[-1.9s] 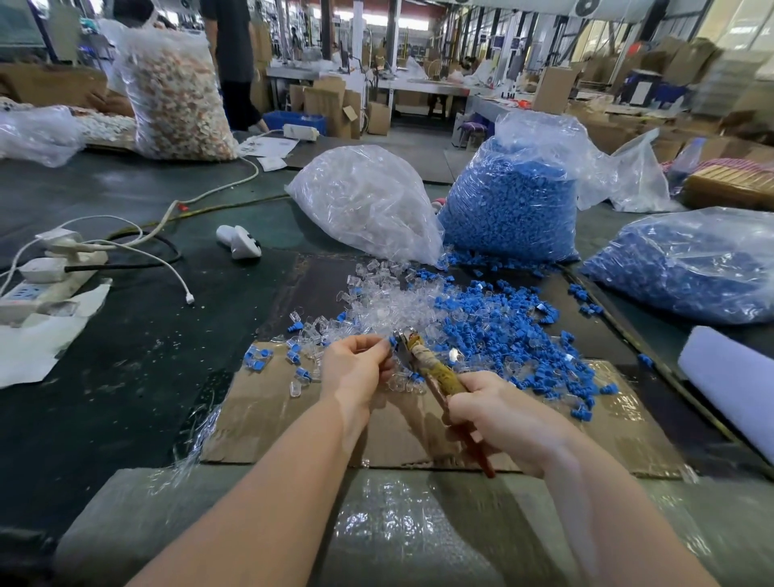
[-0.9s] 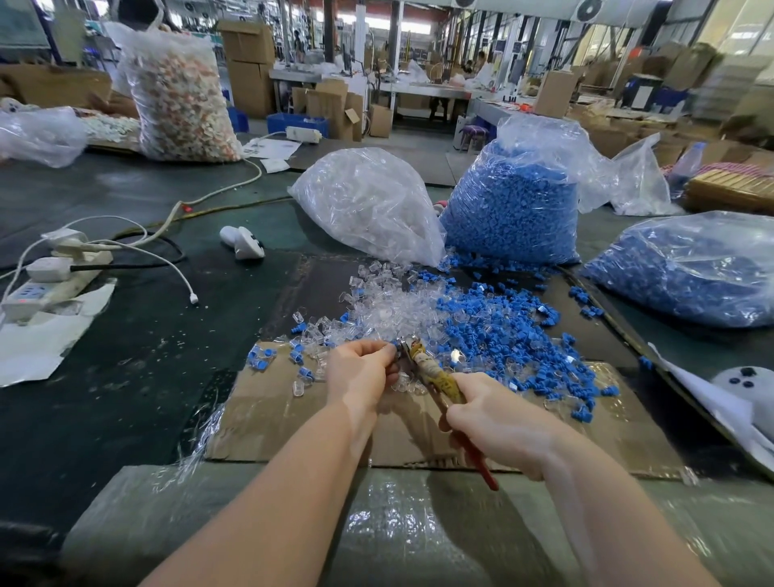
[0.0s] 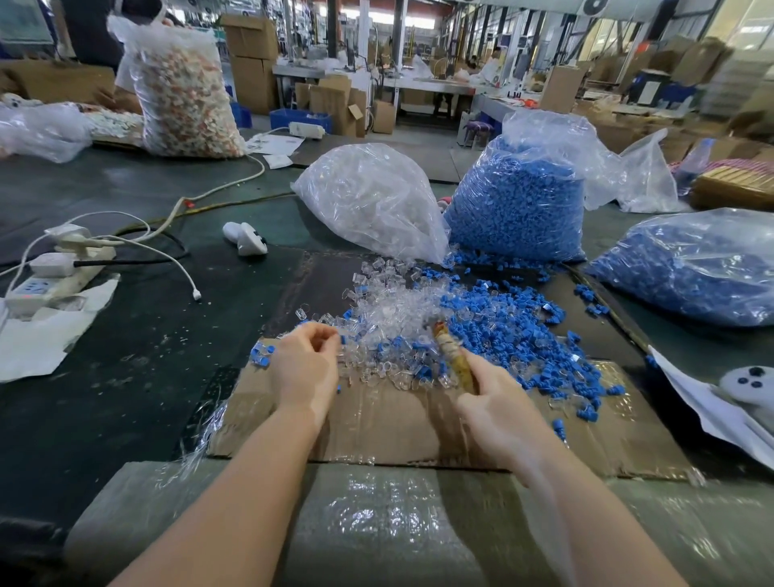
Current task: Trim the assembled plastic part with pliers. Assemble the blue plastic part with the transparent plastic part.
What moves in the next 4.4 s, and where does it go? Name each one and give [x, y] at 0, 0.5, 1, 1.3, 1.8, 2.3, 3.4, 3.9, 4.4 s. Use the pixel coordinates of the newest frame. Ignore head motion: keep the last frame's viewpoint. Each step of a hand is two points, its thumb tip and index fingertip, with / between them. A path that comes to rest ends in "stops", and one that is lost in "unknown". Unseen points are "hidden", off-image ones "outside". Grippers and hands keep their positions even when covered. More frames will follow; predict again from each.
pliers with yellow and red handles: [461, 364] [530, 373] [528, 363] [546, 385] stops
small blue plastic part: hidden hidden hidden hidden hidden [458, 385] [428, 389] stops
left hand: [333, 333]/[338, 335] [335, 345]/[339, 332] [434, 386]/[436, 360] [428, 390]/[431, 381] [425, 385]/[429, 366] [422, 382]/[425, 374] [412, 381]/[421, 376] [418, 388]/[426, 378] [418, 385]/[430, 380]
right hand: [455, 391]/[435, 366] [517, 382]/[543, 347] [501, 375]/[519, 347] [487, 377]/[470, 365] [482, 370]/[479, 372] [454, 378]/[462, 382] [430, 392]/[435, 402] [420, 394]/[431, 399] [425, 398]/[424, 383]

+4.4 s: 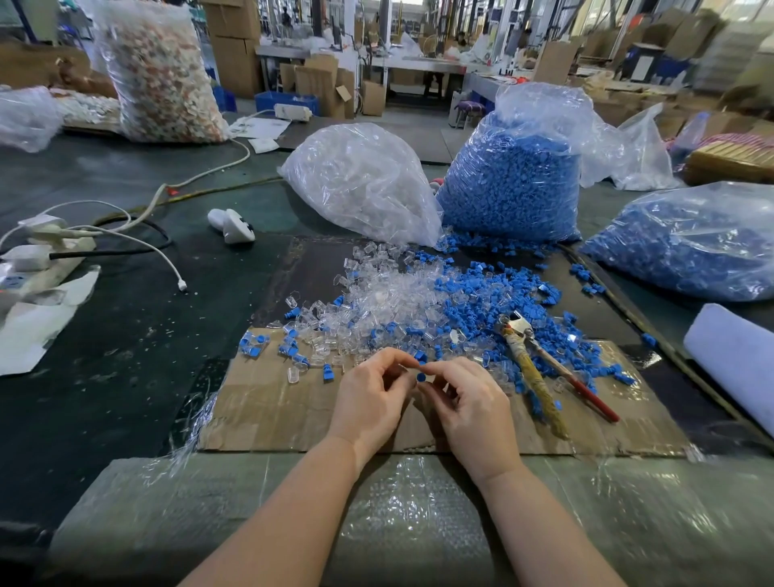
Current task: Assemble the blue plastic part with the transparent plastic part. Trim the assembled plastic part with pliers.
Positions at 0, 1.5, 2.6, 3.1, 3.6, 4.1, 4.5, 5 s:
pliers with yellow and red handles: [541, 364] [508, 338] [446, 377] [453, 379] [508, 360] [540, 358] [527, 345] [542, 363]
small blue plastic part: [421, 376] [407, 352] [395, 336] [394, 335] hidden hidden hidden hidden
small transparent plastic part: [411, 373] [403, 353] [391, 342] [390, 340] hidden hidden hidden hidden
left hand: [414, 370]/[426, 366] [407, 357]/[409, 350] [388, 340]/[391, 335] [386, 339]/[388, 333] [260, 332]/[268, 327] [397, 353]/[398, 335] [398, 365]/[402, 356] [395, 366]/[404, 340]
right hand: [421, 383]/[420, 368] [496, 345]/[510, 359] [442, 409]/[438, 405] [440, 410]/[445, 409] [495, 375]/[509, 342] [516, 359]/[546, 334] [510, 355]/[526, 330] [491, 344]/[478, 339]

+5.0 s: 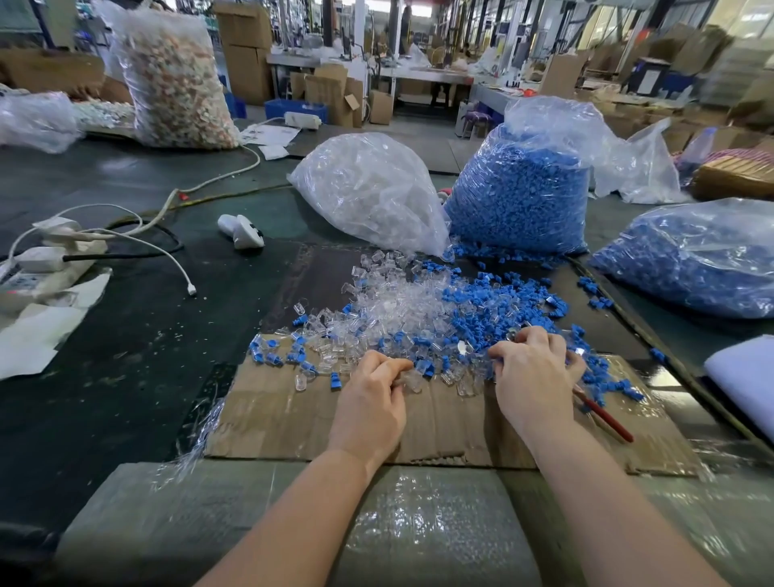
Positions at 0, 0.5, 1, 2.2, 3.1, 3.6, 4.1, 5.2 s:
pliers with yellow and red handles: [576, 391] [576, 391] [576, 391] [576, 391] [576, 391] [576, 391] [541, 371] [452, 381]
small blue plastic part: hidden [430, 368] [433, 372] [417, 387] [419, 386] [418, 387] [417, 385] [398, 342]
small transparent plastic part: [405, 378] [395, 367] [408, 378] [410, 382] [413, 382] [414, 383] [413, 382] [394, 347]
left hand: [403, 376]/[412, 349] [394, 372]/[400, 342] [407, 375]/[410, 367] [409, 382]/[416, 372] [411, 380]/[422, 374] [416, 383]/[422, 380] [414, 382]/[419, 378] [393, 346]/[393, 342]
right hand: [499, 356]/[485, 351] [432, 363]/[428, 361] [439, 374]/[443, 379] [421, 400]/[434, 409] [414, 395]/[420, 381] [464, 371]/[479, 348] [516, 384]/[562, 380] [443, 406]/[451, 409]

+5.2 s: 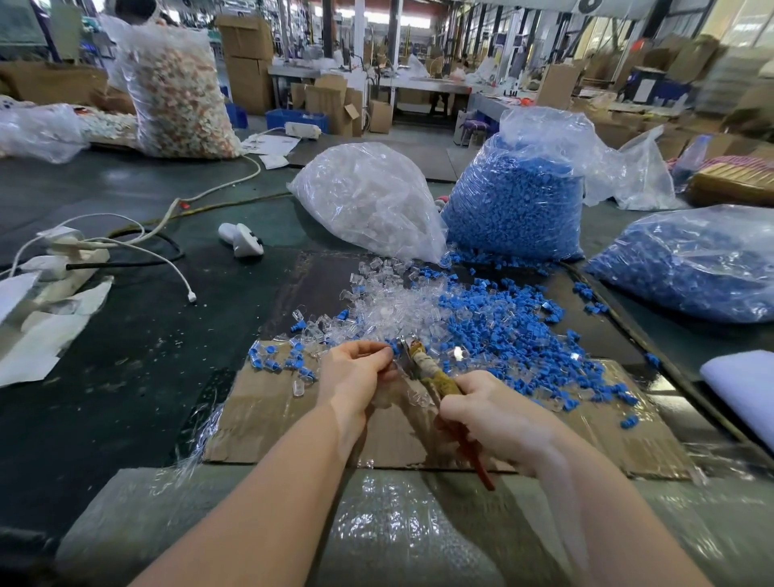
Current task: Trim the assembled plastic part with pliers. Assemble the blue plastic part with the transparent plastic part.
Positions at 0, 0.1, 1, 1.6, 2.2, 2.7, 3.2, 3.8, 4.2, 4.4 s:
pliers with yellow and red handles: [441, 384] [442, 384] [444, 385] [501, 370] [516, 382] [527, 386] stops
small transparent plastic part: hidden hidden hidden hidden [419, 393] [403, 390] [405, 389] stops
left hand: [390, 352]/[390, 348] [389, 350]/[391, 346] [392, 347]/[394, 341] [275, 338]/[281, 332] [433, 392]/[433, 366] [416, 386]/[415, 363] [417, 387]/[418, 366] [415, 385]/[414, 363] [404, 393]/[409, 378] [407, 386]/[413, 382]
right hand: [438, 410]/[445, 413] [443, 417]/[448, 412] [442, 406]/[442, 412] [495, 384]/[513, 344] [493, 385]/[534, 349] [431, 360]/[426, 353] [421, 353]/[427, 349] [434, 377]/[439, 378] [434, 384]/[436, 388] [434, 382]/[434, 388]

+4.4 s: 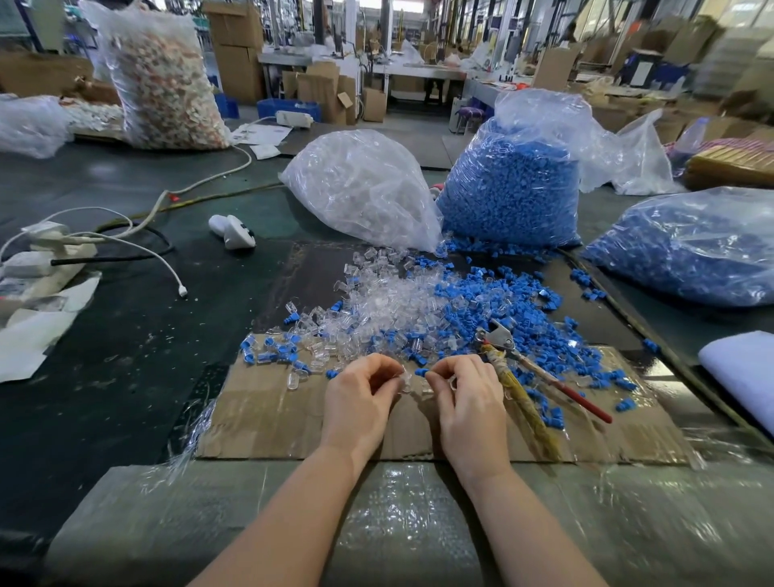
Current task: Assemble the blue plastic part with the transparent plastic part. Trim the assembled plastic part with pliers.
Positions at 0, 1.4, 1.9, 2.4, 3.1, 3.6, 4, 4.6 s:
pliers with yellow and red handles: [525, 376] [525, 376] [525, 376] [513, 370] [450, 364] [445, 373] [445, 374] [503, 350]
small blue plastic part: [421, 372] [411, 377] [411, 378] [407, 372] [404, 333] [397, 335] [398, 334] hidden
small transparent plastic part: [404, 376] [405, 374] [405, 376] [402, 370] [399, 338] [393, 340] [394, 339] hidden
left hand: [403, 377]/[408, 372] [404, 376]/[412, 371] [406, 376]/[412, 372] [403, 373]/[407, 366] [400, 338]/[404, 333] [391, 340]/[394, 335] [391, 337]/[395, 333] [280, 330]/[283, 324]
right hand: [430, 373]/[431, 378] [411, 386]/[411, 370] [410, 384]/[409, 372] [501, 379]/[542, 358] [440, 372]/[453, 393] [447, 405]/[450, 397] [445, 396]/[444, 403] [488, 363]/[508, 351]

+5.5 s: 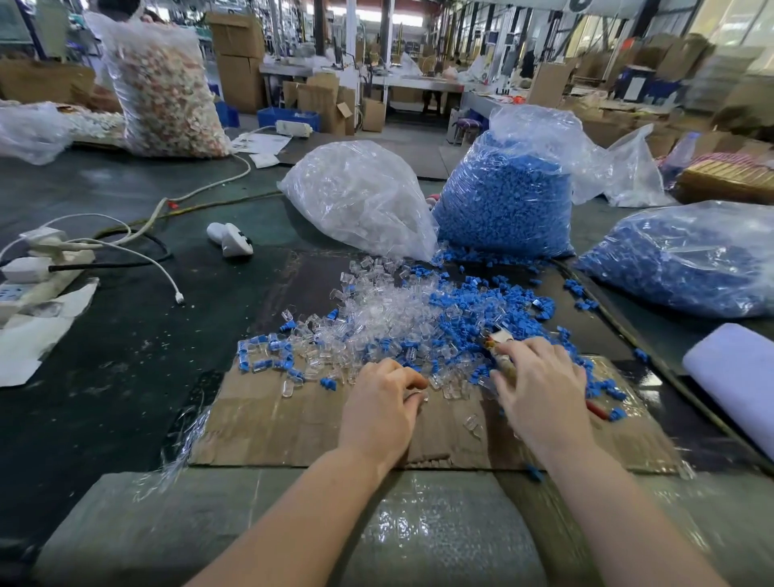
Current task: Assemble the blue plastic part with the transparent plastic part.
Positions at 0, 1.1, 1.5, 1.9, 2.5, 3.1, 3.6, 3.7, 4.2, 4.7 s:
pliers with yellow and red handles: [505, 358] [527, 376] [527, 376] [527, 376] [527, 376] [527, 376] [527, 376] [527, 376] [527, 376] [518, 369]
small blue plastic part: hidden hidden hidden hidden [423, 381] [406, 389] [405, 389] [405, 391] [406, 391] [404, 382]
small transparent plastic part: [418, 393] [395, 387] [399, 383] [387, 379] [393, 382] [398, 385] [398, 384] [399, 386] [400, 387] [399, 378]
left hand: [426, 383]/[430, 369] [403, 381]/[400, 363] [403, 379]/[403, 365] [384, 382]/[391, 358] [392, 389]/[396, 355] [397, 384]/[406, 380] [395, 382]/[406, 374] [397, 384]/[409, 376] [402, 385]/[405, 381] [398, 379]/[401, 372]
right hand: [489, 364]/[496, 344] [435, 348]/[439, 349] [425, 352]/[426, 350] [426, 355]/[416, 361] [428, 388]/[427, 377] [408, 393]/[418, 405] [396, 400]/[402, 379] [396, 402]/[401, 383] [401, 398]/[406, 381] [515, 392]/[540, 386]

